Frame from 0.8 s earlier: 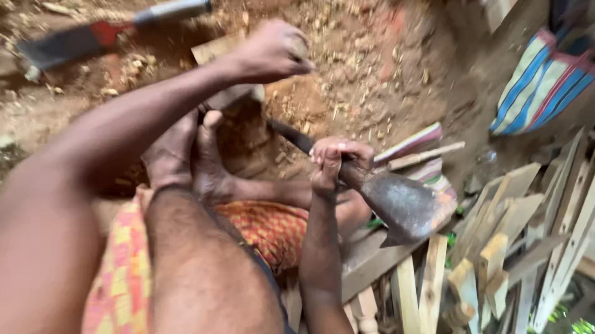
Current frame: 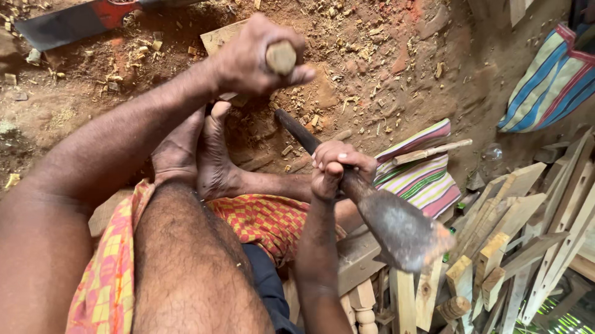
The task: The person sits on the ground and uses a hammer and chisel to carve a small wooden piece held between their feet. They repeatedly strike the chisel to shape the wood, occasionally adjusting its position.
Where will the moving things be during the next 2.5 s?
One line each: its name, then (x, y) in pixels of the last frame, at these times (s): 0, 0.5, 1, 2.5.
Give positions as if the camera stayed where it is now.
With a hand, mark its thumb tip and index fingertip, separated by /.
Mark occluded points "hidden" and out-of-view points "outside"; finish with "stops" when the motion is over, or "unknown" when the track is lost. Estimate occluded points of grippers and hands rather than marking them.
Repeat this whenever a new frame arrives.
iron adze-hammer with dark wooden handle: (383, 213) (322, 93) (314, 73) (399, 226)
wooden-handled chisel: (280, 58) hidden hidden (306, 66)
left hand: (309, 73)/(284, 69) (283, 77)/(293, 72) (282, 78)/(290, 74) (321, 79)/(303, 71)
right hand: (336, 171)/(347, 155) (298, 124)/(310, 109) (303, 113)/(314, 96) (354, 175)/(367, 175)

